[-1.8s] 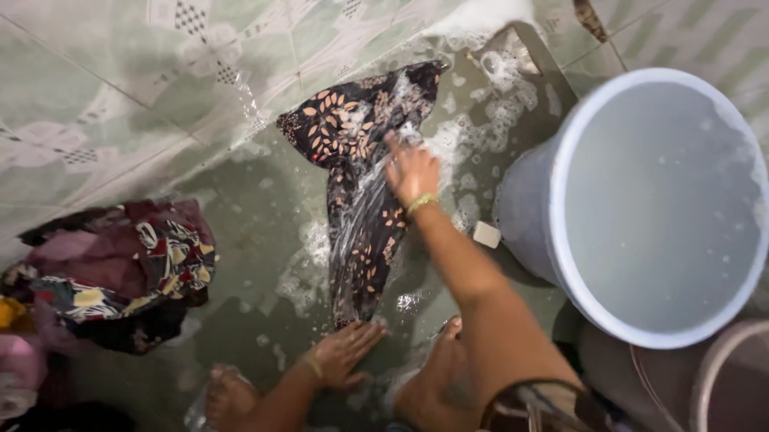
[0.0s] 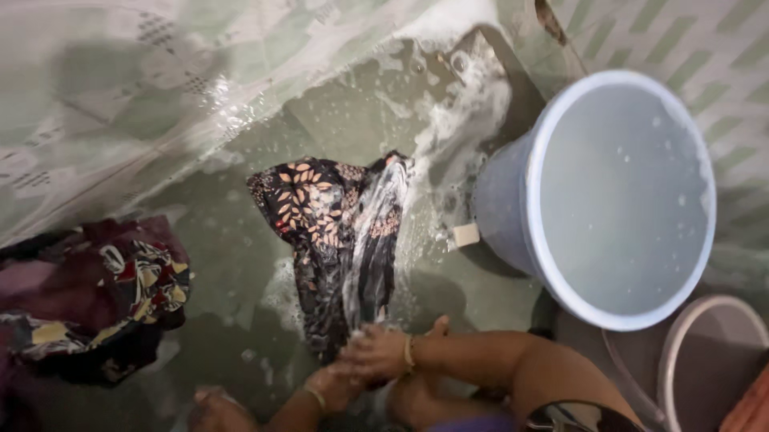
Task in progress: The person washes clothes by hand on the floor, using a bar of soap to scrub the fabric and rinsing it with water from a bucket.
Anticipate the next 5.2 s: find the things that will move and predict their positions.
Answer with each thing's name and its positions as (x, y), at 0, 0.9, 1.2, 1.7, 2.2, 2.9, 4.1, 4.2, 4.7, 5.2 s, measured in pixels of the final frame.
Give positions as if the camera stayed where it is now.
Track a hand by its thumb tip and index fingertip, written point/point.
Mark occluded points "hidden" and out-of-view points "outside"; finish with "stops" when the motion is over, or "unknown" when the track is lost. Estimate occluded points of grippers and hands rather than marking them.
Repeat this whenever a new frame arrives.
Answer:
black garment with peach leaf print: (342, 246) (345, 237) (340, 248) (339, 252) (348, 210) (410, 75) (360, 167) (360, 149) (339, 189) (332, 192)
small grey scrub brush: hidden hidden (314, 160) (296, 156) (453, 227) (451, 221) (473, 321) (473, 321) (473, 321) (379, 301)
left hand: (359, 385)/(372, 369) (368, 381)/(383, 367) (371, 376)/(381, 358) (370, 382)/(377, 365) (362, 253)/(361, 251) (388, 169)/(362, 88) (403, 199)/(408, 190) (399, 179)/(404, 166) (253, 208)/(235, 210) (365, 332)/(380, 311)
right hand: (356, 290)/(345, 268) (312, 339)/(284, 317) (293, 176)/(284, 160) (285, 172)/(285, 159) (434, 210)/(452, 210) (434, 212)/(451, 204) (473, 163)/(468, 162) (401, 172)/(392, 166) (409, 242)/(434, 210) (383, 249)/(398, 213)

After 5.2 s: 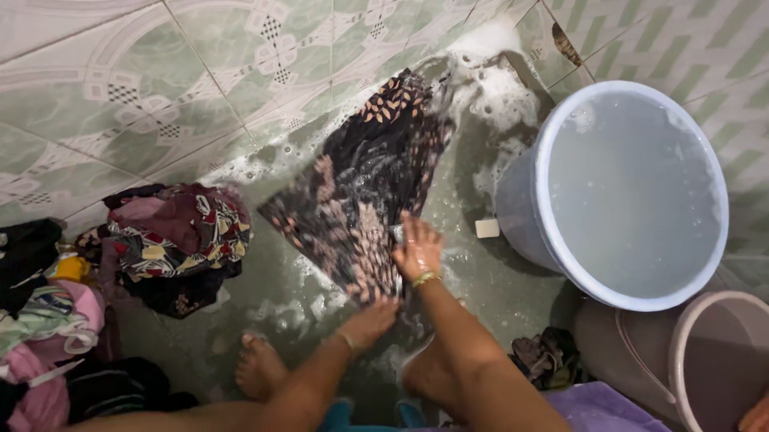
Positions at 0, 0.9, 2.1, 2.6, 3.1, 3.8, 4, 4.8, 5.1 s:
black garment with peach leaf print: (363, 192) (368, 198) (366, 192) (374, 198) (376, 213) (373, 260) (372, 269) (367, 257) (362, 264)
small grey scrub brush: (405, 240) hidden hidden (423, 191) (430, 215) (396, 276) (390, 281) (370, 299) (376, 237)
left hand: (385, 317)/(399, 300) (403, 366)/(413, 335) (409, 368)/(421, 344) (352, 282)/(360, 234) (380, 304)/(382, 302) (368, 361)/(380, 346) (375, 352)/(389, 336) (374, 357)/(385, 348) (373, 353)/(384, 341)
right hand: (405, 244)/(418, 212) (375, 257)/(351, 235) (342, 318)/(323, 306) (414, 191)/(433, 184) (416, 219)/(437, 204) (387, 281)/(390, 271) (367, 244)/(357, 226) (344, 286)/(328, 266) (339, 189)/(333, 169)

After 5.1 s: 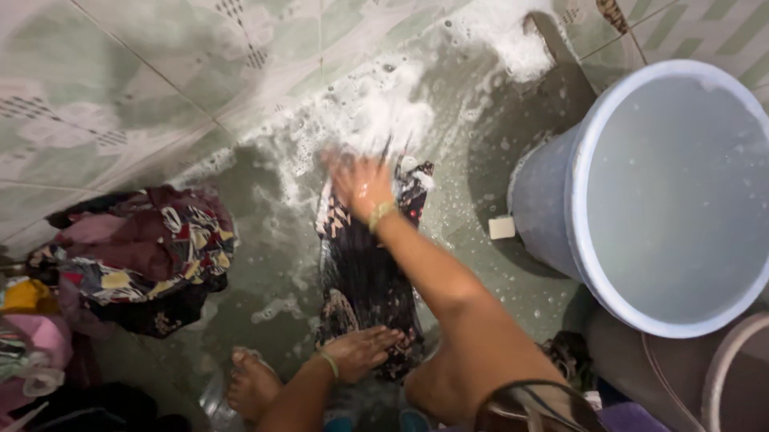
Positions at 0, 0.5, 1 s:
small grey scrub brush: (384, 251) (397, 133) (471, 255)
left hand: (378, 365)/(390, 351) (373, 375)/(387, 336) (378, 357)/(396, 313)
right hand: (342, 184)/(336, 160) (397, 95)/(406, 83) (462, 213)/(484, 182)

